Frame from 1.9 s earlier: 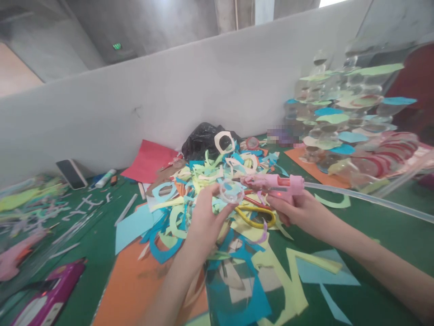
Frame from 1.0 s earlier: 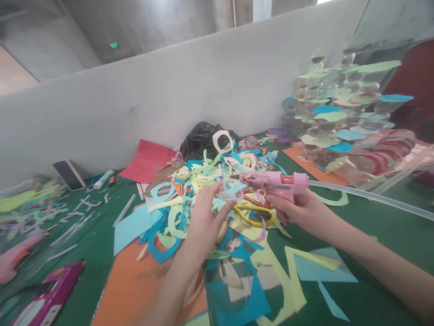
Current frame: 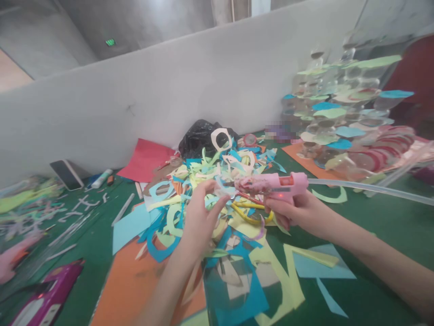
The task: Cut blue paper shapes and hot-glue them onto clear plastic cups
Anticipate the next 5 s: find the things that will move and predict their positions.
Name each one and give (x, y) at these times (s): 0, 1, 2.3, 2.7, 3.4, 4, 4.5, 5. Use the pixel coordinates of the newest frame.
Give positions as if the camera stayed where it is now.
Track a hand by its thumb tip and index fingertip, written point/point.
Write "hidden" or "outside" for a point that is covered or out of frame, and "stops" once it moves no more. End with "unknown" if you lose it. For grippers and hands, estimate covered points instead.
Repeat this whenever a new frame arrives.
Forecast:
pink hot glue gun: (277, 185) hidden (298, 189) stops
clear plastic cup: (225, 187) (208, 185) (26, 250) (48, 230) (197, 211) (205, 218) (211, 215) (215, 208)
light blue paper piece: (132, 226) (132, 226) (119, 228) (84, 299) (203, 188) (205, 196) (215, 195) (225, 195)
left hand: (226, 195)/(216, 185) (214, 188)/(204, 180) (38, 255)/(18, 253) (53, 235)/(50, 239) (200, 212)/(190, 206) (214, 217)/(207, 202) (218, 216)/(217, 201) (228, 213)/(226, 192)

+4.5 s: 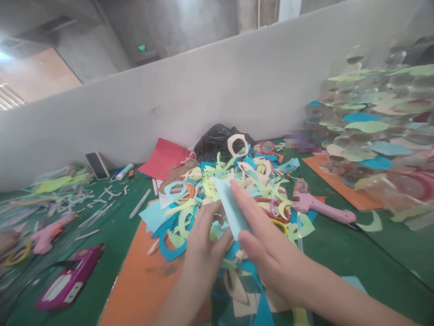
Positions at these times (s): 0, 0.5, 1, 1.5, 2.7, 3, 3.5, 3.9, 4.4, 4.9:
clear plastic cup: (222, 224) (227, 217) (230, 210) (233, 205) (234, 206) hidden hidden hidden hidden hidden
light blue paper piece: (231, 208) (242, 209) (242, 207) (241, 197) (246, 195) (238, 208) (207, 195) (201, 194) (182, 192) (181, 193)
scissors with red and yellow handles: (273, 216) (273, 216) (273, 216) (273, 216) (273, 216) (273, 216) (273, 216) (253, 208) (251, 197) (257, 197)
left hand: (230, 226)/(230, 210) (240, 224)/(240, 202) (247, 222)/(243, 201) (234, 213)/(234, 205) (232, 212)/(226, 210) (222, 199)/(232, 200) (204, 198)/(201, 188) (201, 196)/(198, 187) (186, 194)/(185, 190) (185, 195)/(182, 192)
right hand: (231, 235)/(228, 188) (234, 237)/(236, 182) (230, 244)/(230, 201) (253, 211)/(240, 196) (264, 206)/(248, 193) (252, 222)/(236, 206) (256, 212)/(259, 207) (275, 215)/(272, 218) (265, 205)/(267, 205) (251, 207)/(251, 210)

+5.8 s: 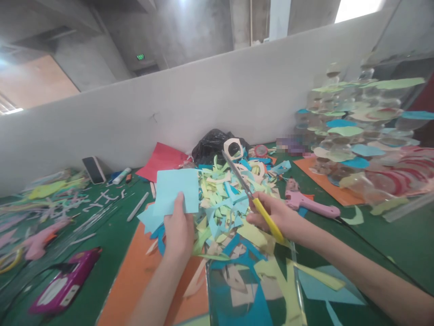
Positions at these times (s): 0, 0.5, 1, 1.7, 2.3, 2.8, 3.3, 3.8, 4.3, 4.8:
light blue paper piece: (184, 193) (186, 193) (196, 196) (196, 197) (199, 194) (202, 194) (206, 196) (202, 193) (207, 194) (207, 193)
scissors with red and yellow handles: (252, 197) (251, 215) (251, 216) (250, 216) (251, 215) (252, 215) (252, 214) (253, 213) (255, 213) (259, 213)
right hand: (240, 221)/(255, 211) (239, 229)/(251, 227) (239, 231)/(252, 229) (237, 233)/(252, 231) (234, 229)/(254, 231) (237, 228)/(256, 230) (241, 229)/(252, 229) (243, 229)/(261, 227) (241, 223)/(264, 226) (243, 225)/(257, 229)

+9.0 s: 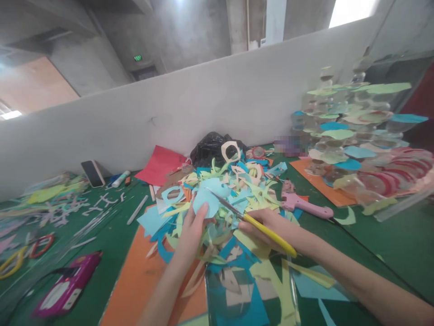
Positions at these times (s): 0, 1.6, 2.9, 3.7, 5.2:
clear plastic cup: hidden (205, 205) (210, 204) (209, 191) (215, 214)
light blue paper piece: hidden (207, 200) (210, 203) (209, 191) (215, 214)
scissors with red and yellow handles: (247, 218) (250, 219) (251, 209) (250, 206) (254, 200)
right hand: (234, 229)/(261, 231) (240, 226)/(261, 234) (242, 215)/(255, 206) (244, 219)/(256, 202) (253, 208)/(261, 197)

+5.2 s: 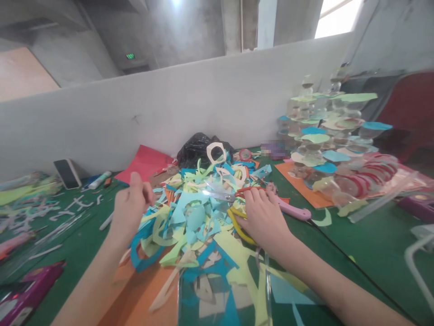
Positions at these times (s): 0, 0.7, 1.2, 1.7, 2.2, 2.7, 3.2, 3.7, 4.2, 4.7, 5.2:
clear plastic cup: (195, 218) (194, 220) (195, 221) (208, 218) (212, 217) stops
light blue paper piece: (195, 218) (194, 220) (195, 222) (208, 220) (213, 220) stops
scissors with red and yellow handles: (236, 203) (228, 205) (229, 212) (223, 207) stops
left hand: (140, 175)/(147, 203) (195, 218)/(191, 211) (193, 216)/(191, 220) (197, 221)/(201, 224) (202, 228)/(206, 229) stops
right hand: (235, 211)/(244, 200) (231, 214)/(233, 198) (230, 220)/(235, 207) (217, 224)/(217, 213) (221, 223)/(221, 227) (220, 224)/(222, 230) (217, 226)/(223, 232) stops

